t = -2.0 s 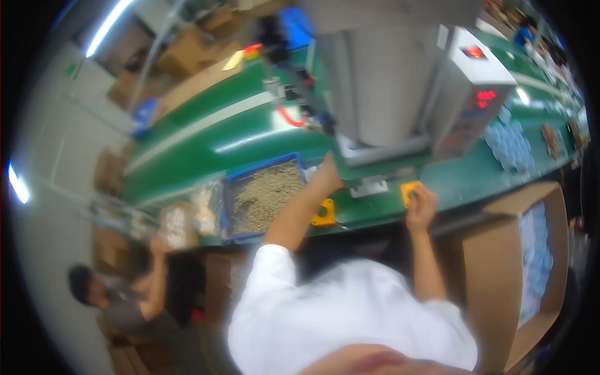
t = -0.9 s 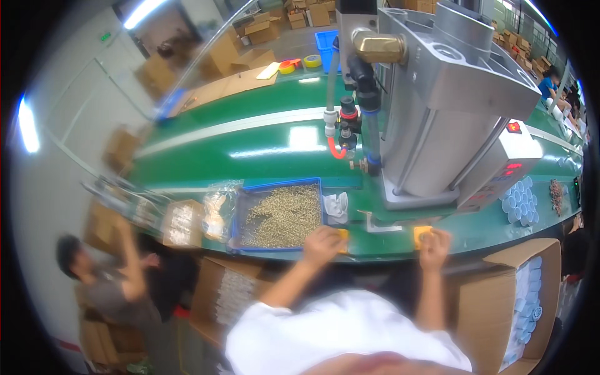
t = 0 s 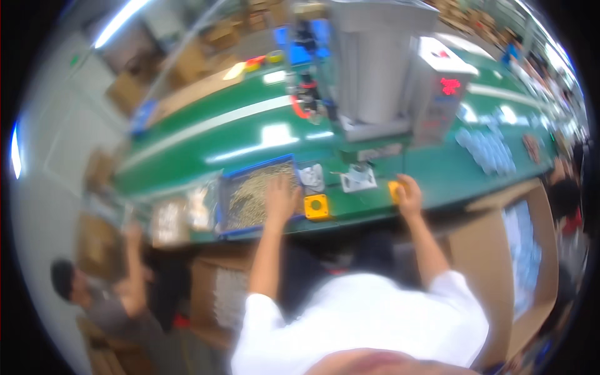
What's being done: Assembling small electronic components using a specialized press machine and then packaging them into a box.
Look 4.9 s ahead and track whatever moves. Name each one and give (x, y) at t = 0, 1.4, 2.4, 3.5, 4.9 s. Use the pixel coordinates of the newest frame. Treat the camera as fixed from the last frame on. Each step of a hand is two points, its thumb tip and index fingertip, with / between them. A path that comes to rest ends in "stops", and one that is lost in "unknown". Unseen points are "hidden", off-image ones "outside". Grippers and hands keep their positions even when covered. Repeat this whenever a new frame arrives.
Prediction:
light blue plastic cup housing: (358, 174) (399, 164) hidden hidden hidden
light blue plastic cup housing: hidden (463, 137) (463, 137) (423, 162) (360, 171)
left hand: (297, 190)/(287, 177) (290, 196)/(285, 180) (288, 197)/(284, 183) (279, 206)/(276, 201) (296, 211)/(294, 208)
right hand: (399, 186)/(400, 177) (381, 166)/(399, 152) (422, 160)/(429, 152) (427, 170)/(431, 166) (358, 176)/(354, 167)

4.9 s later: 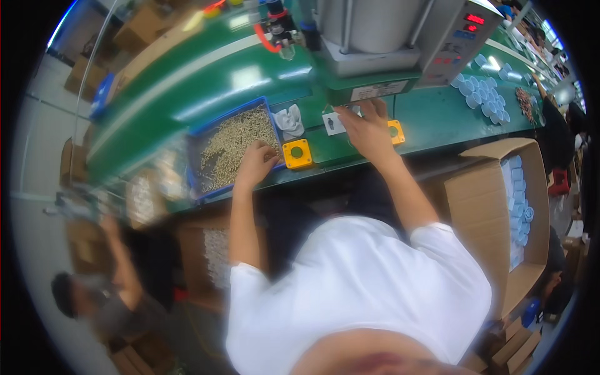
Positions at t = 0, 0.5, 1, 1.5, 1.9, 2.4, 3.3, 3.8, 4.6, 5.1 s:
left hand: (276, 159)/(274, 156) (271, 153)/(267, 151) (289, 159)/(292, 156) (284, 152)/(284, 152) (257, 143)/(258, 144) (263, 143)/(261, 141) (342, 108)/(337, 94) (344, 108)/(339, 94) (307, 154)/(301, 150) (257, 145)/(247, 132)
right hand: (347, 117)/(342, 107) (340, 119)/(355, 97) (389, 127)/(393, 125) (394, 126)/(394, 127) (390, 127)/(388, 125) (393, 128)/(389, 127) (393, 126)/(388, 125) (394, 126)/(389, 124) (396, 127)/(391, 128) (394, 131)/(391, 128)

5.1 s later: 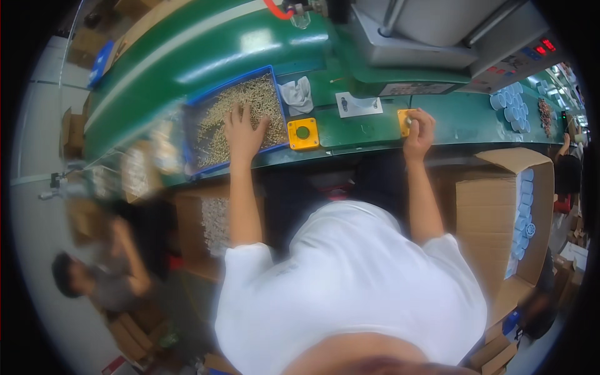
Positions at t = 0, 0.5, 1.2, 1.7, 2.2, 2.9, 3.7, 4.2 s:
light blue plastic cup housing: (362, 99) (362, 99) (357, 88) (441, 106) hidden hidden hidden hidden
light blue plastic cup housing: hidden (488, 77) (488, 77) (488, 77) (488, 77) (395, 99) (368, 101) (365, 90)
left hand: (260, 116)/(250, 101) (258, 119)/(253, 107) (259, 120)/(254, 108) (262, 118)/(256, 106) (261, 118)/(256, 106) (264, 118)/(259, 110) (264, 119)/(259, 111) (219, 115)/(199, 113)
right hand: (413, 119)/(410, 115) (406, 116)/(406, 112) (351, 98)/(369, 72) (434, 113)/(450, 108) (462, 75)/(473, 75) (391, 104)/(406, 94) (354, 100)/(379, 73) (410, 114)/(420, 98)

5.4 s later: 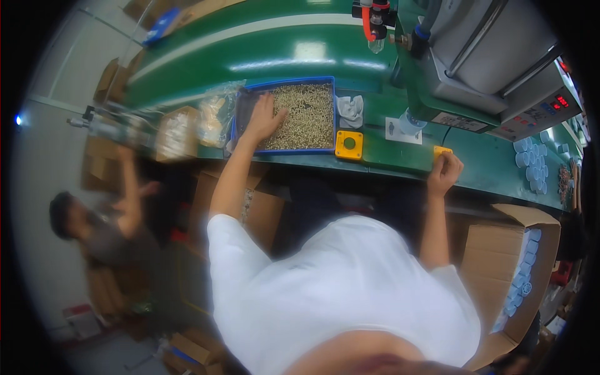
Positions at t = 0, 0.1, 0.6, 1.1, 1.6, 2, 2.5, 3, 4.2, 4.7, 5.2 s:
left hand: (280, 107)/(264, 93) (282, 107)/(268, 92) (262, 115)/(259, 106) (250, 139)/(246, 138) (248, 145)/(243, 147) (250, 137)/(245, 141) (256, 130)/(252, 133) (256, 127)/(251, 132) (265, 131)/(258, 138) (263, 109)/(254, 104) (297, 108)/(286, 93)

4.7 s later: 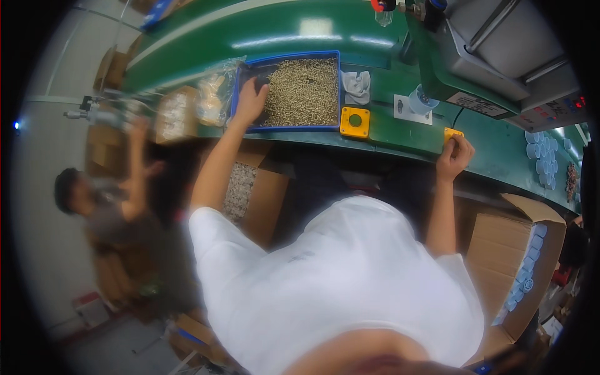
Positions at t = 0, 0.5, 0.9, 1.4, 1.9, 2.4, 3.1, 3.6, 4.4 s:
left hand: (266, 85)/(257, 79) (301, 84)/(290, 68) (291, 89)/(283, 68) (301, 89)/(295, 66) (305, 77)/(302, 61) (295, 76)/(293, 73) (350, 107)/(351, 102) (342, 121)/(344, 119) (325, 87)/(325, 79)

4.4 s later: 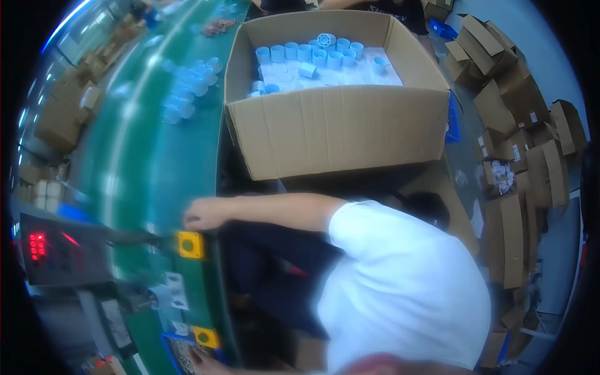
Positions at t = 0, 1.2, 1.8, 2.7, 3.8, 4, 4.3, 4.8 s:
light blue plastic cup housing: (159, 297) (159, 297) (159, 297) (159, 297) (156, 291) (155, 230) (182, 194) (140, 166)
left hand: (193, 348)/(188, 346) (156, 288)/(152, 291) (189, 336)/(185, 335) (205, 352)/(200, 350) (205, 347)/(205, 347) stops
right hand: (188, 231)/(189, 227) (199, 239)/(184, 233) (202, 251)/(188, 248) (194, 251)/(183, 243) (168, 305)/(145, 284) (158, 249)/(144, 226) (188, 197)/(184, 181) (170, 152)/(170, 137)

